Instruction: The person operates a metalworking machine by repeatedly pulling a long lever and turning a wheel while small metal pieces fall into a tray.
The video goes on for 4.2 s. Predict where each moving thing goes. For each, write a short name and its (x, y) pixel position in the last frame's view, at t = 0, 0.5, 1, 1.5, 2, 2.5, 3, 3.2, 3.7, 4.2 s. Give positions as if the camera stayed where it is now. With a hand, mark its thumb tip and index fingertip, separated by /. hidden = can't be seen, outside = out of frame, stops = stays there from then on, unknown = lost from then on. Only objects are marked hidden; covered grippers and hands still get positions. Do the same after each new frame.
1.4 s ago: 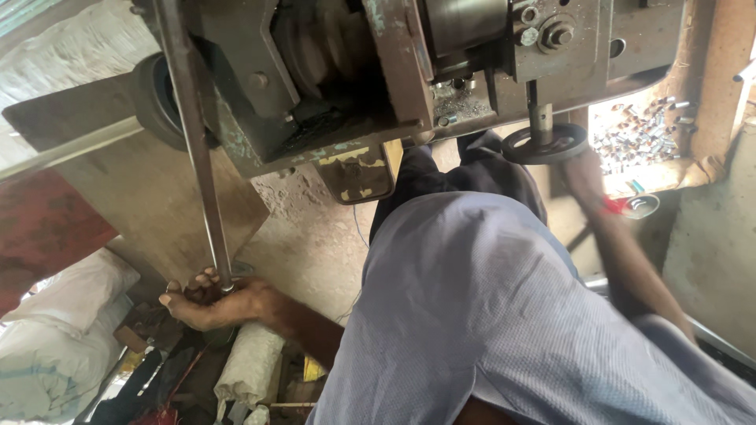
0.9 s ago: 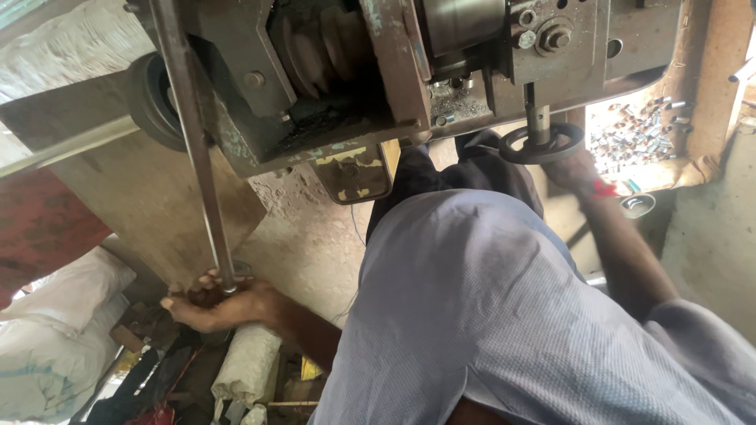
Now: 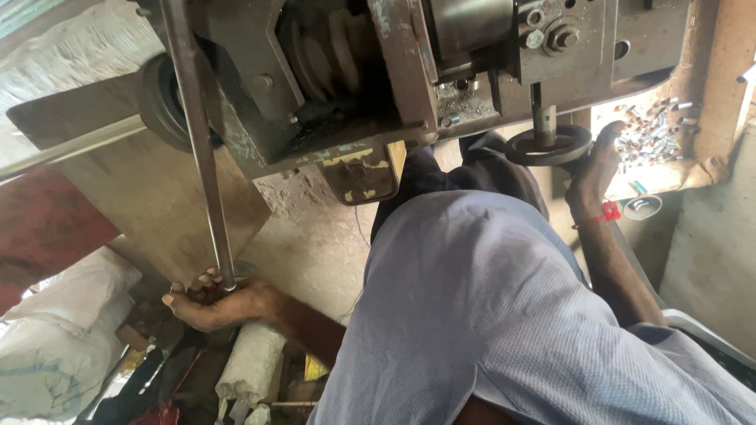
right hand: (626, 124)/(574, 141) (605, 134)/(572, 167) (547, 176)/(535, 178) (504, 170)/(502, 157) (553, 154)/(549, 146) (623, 125)/(570, 146) (501, 156)/(502, 149) (572, 160)/(559, 157) (510, 154)/(521, 149) (521, 162)/(518, 164)

